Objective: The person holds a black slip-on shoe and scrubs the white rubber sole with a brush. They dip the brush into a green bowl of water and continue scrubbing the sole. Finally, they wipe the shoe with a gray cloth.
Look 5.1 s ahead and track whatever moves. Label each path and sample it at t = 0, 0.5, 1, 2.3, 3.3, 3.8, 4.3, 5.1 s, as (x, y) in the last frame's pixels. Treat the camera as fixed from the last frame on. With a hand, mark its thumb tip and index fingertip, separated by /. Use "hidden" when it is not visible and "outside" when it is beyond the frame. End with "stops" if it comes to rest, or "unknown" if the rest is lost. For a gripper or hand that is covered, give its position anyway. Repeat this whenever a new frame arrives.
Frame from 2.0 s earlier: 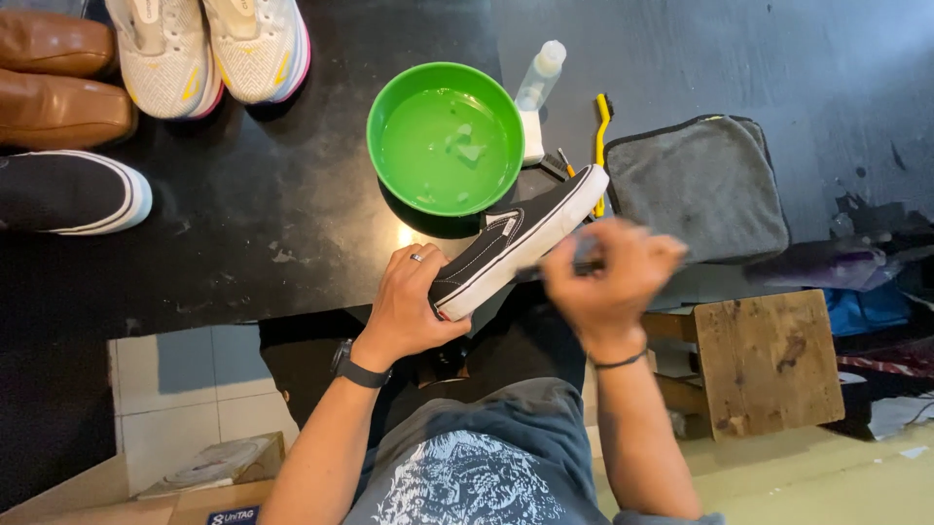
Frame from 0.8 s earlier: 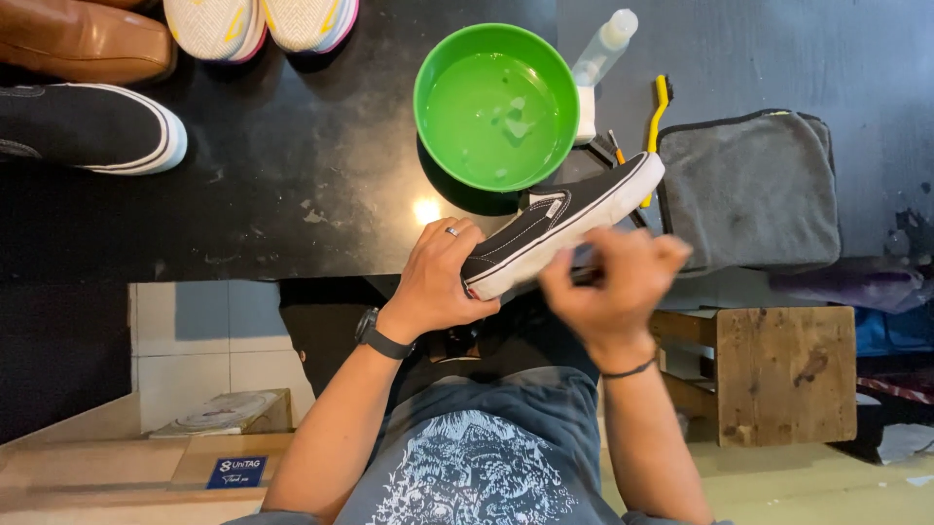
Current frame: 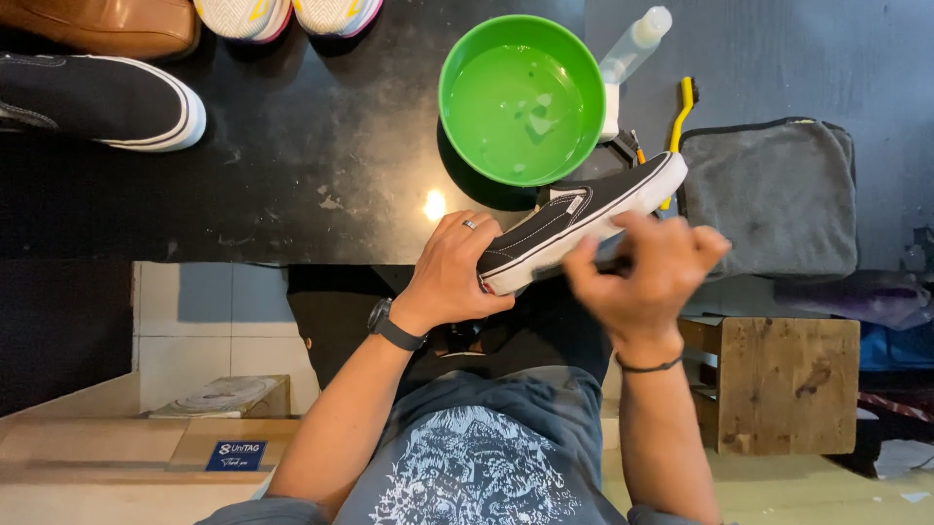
black-handled brush: (601, 265) (554, 289) (586, 275) (543, 283) (543, 286) (636, 252) (565, 286) (601, 275)
right hand: (594, 237)/(612, 222) (549, 261)/(555, 246) (577, 241)/(591, 224) (542, 250)/(542, 233) (544, 259)/(541, 242) (637, 222)/(650, 205) (561, 261)/(566, 248) (605, 246)/(615, 232)

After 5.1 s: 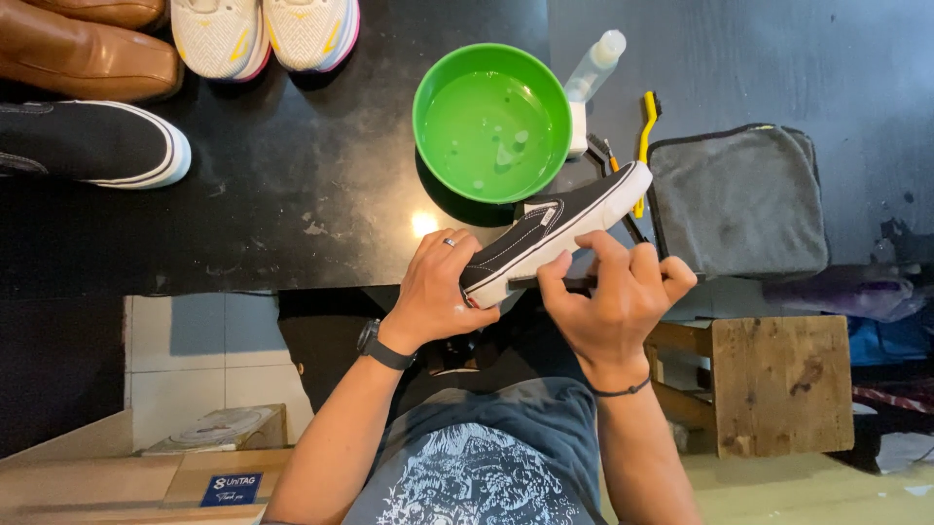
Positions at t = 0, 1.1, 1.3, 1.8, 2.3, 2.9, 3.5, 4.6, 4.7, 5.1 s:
black-handled brush: (575, 283) (524, 313) (594, 282) (531, 311) (605, 283) (608, 279) (565, 298) (591, 277) (550, 301) (580, 283)
left hand: (512, 300)/(476, 264) (504, 296)/(476, 263) (509, 300)/(477, 264) (507, 300)/(476, 264) (510, 303)/(478, 263) (508, 301)/(477, 265) (503, 303)/(476, 264) (505, 301)/(478, 265) (484, 296)/(475, 265) (507, 302)/(476, 265)
right hand: (577, 255)/(585, 240) (526, 286)/(524, 284) (601, 259)/(608, 251) (534, 287)/(532, 296) (610, 255)/(622, 254) (599, 253)/(606, 254) (561, 272)/(566, 283) (582, 250)/(595, 249) (534, 273)/(545, 273) (569, 254)/(581, 258)

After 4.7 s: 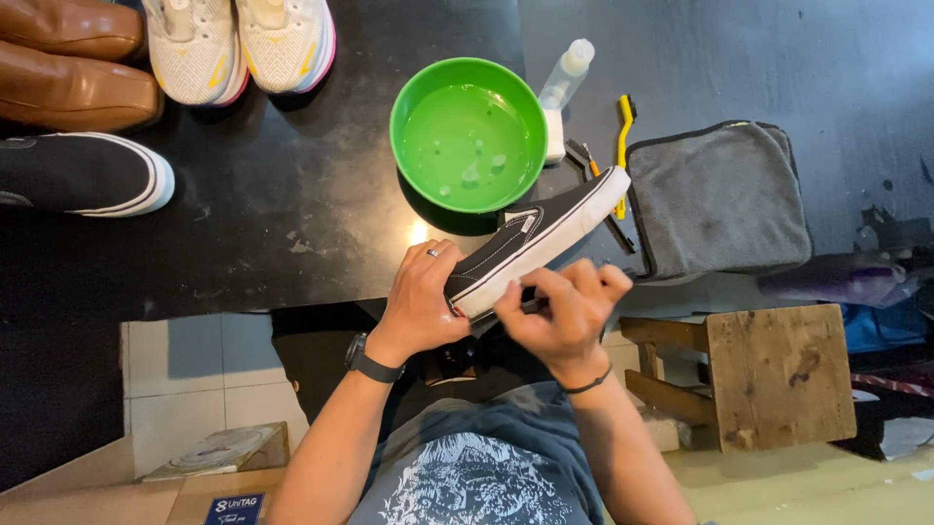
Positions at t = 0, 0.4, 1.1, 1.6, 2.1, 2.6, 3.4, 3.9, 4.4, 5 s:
black-handled brush: (531, 306) (560, 287) (586, 272) (535, 301) (632, 255) (589, 271) (623, 262) (634, 253) (589, 270) (615, 259)
left hand: (469, 305)/(459, 274) (492, 309)/(460, 274) stops
right hand: (515, 279)/(525, 279) (547, 259)/(559, 262) (580, 246)/(593, 241) (524, 275)/(531, 276) (631, 228)/(648, 223) (602, 233)/(611, 230) (624, 229)/(631, 223) (634, 222)/(644, 216) (585, 238)/(593, 236) (610, 231)/(623, 225)

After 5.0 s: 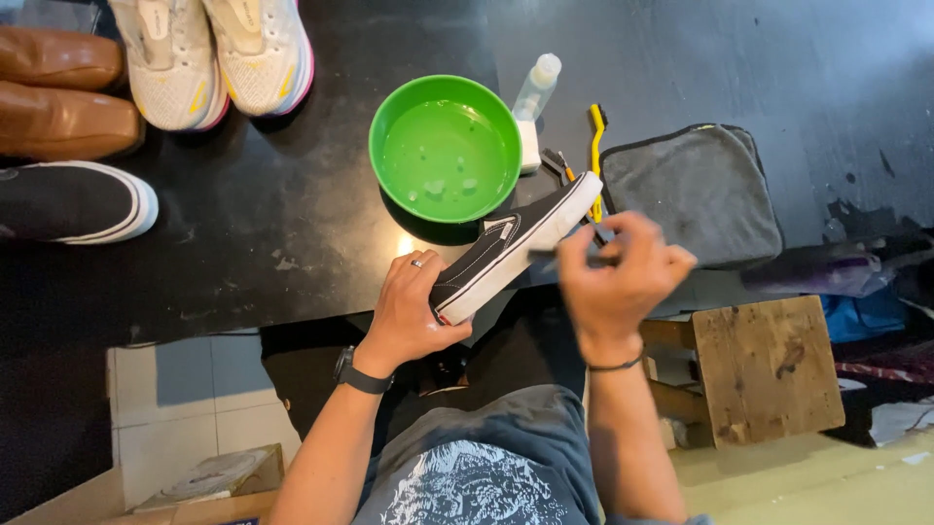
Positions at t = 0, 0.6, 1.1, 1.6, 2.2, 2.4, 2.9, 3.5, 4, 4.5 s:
black-handled brush: (594, 260) (566, 274) (573, 273) (525, 303) (516, 305) (552, 286) (510, 309) (497, 321) (546, 294) (507, 323)
right hand: (588, 233)/(599, 226) (562, 245)/(571, 237) (573, 240)/(581, 237) (519, 275)/(526, 274) (511, 273)/(517, 271) (548, 258)/(558, 250) (503, 280)/(508, 279) (491, 290)/(496, 289) (543, 266)/(554, 264) (499, 294)/(505, 291)

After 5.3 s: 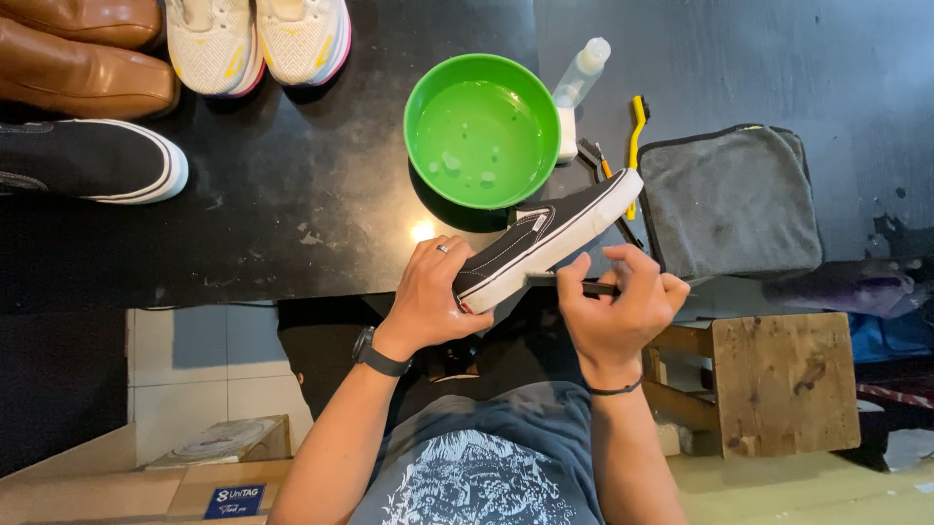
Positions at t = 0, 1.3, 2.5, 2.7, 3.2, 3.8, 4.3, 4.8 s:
black slip-on shoe: (547, 239) (548, 240) (547, 242) (547, 242) (524, 254) (546, 248) (546, 250) (545, 236)
black-handled brush: (593, 287) (614, 269) (662, 256) (739, 235) (510, 159) (539, 156) stops
gray cloth: (727, 201) (727, 201) (727, 201) (727, 201) (727, 201) (735, 204) (759, 291) (498, 297)
left hand: (502, 307)/(470, 271) (502, 307)/(471, 271) (506, 312)/(471, 274) (507, 310)/(472, 273) (502, 313)/(470, 270) (497, 315)/(474, 268) (492, 313)/(474, 273) (483, 304)/(470, 270)
right hand: (590, 257)/(603, 255) (612, 235)/(629, 237) (660, 221)/(679, 221) (725, 187)/(747, 210) (546, 157)/(535, 154) (693, 221)/(708, 220) (885, 335)/(869, 318) (471, 311)/(482, 306)

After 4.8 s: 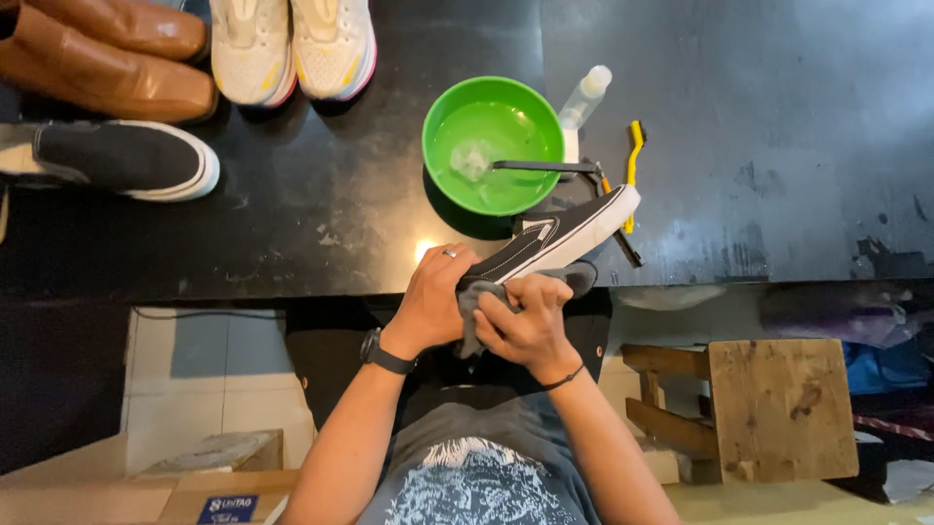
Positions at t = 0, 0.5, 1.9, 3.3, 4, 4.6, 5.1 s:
gray cloth: (504, 299) (509, 285) (590, 261) (517, 338) (568, 291) (598, 288) (696, 268)
left hand: (489, 307)/(478, 274) (498, 309)/(475, 280) (512, 317)/(490, 279) (509, 336)/(473, 292) (512, 310)/(476, 286) (508, 313)/(482, 288) (503, 315)/(484, 270)
right hand: (478, 312)/(488, 308) (463, 319)/(486, 303) (606, 227)/(615, 234) (505, 332)/(514, 330) (539, 266)/(550, 276) (493, 294)/(512, 282) (751, 198)/(757, 210)

